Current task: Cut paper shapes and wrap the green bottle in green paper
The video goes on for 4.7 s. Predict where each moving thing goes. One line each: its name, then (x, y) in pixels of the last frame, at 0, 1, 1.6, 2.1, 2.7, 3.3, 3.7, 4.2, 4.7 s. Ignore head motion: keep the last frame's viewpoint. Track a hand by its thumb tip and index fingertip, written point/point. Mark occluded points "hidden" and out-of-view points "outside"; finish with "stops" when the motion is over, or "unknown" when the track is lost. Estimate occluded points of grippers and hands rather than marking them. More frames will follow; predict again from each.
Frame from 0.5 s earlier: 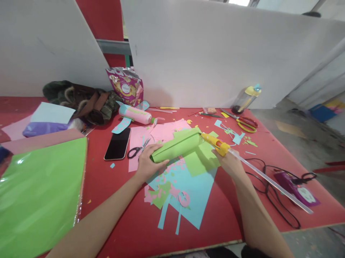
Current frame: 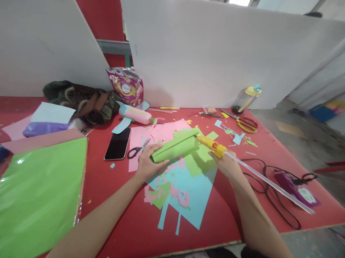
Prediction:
bottle wrapped in green paper: (176, 145) (177, 146) (177, 146) (177, 146) (177, 146) (178, 153) (173, 156) (180, 152) (181, 150)
yellow hot glue gun: (215, 148) (202, 154) (191, 161) (210, 150) (218, 148) hidden hidden hidden (217, 150)
black-handled scissors: (139, 150) (139, 150) (139, 150) (139, 150) (139, 150) (139, 150) (144, 141) (151, 131) (192, 121)
right hand: (209, 151)/(213, 155) (197, 159)/(200, 160) (189, 164)/(195, 168) (206, 154)/(210, 157) (219, 153)/(224, 148) (155, 138)/(150, 140) unknown

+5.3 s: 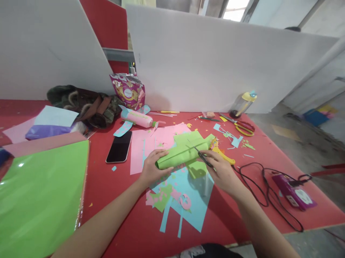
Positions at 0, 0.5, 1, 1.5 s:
black-handled scissors: (204, 158) (191, 165) (186, 167) (182, 168)
right hand: (206, 163)/(196, 160) (198, 173)/(188, 174) (193, 174)/(183, 175) (187, 176)/(179, 177)

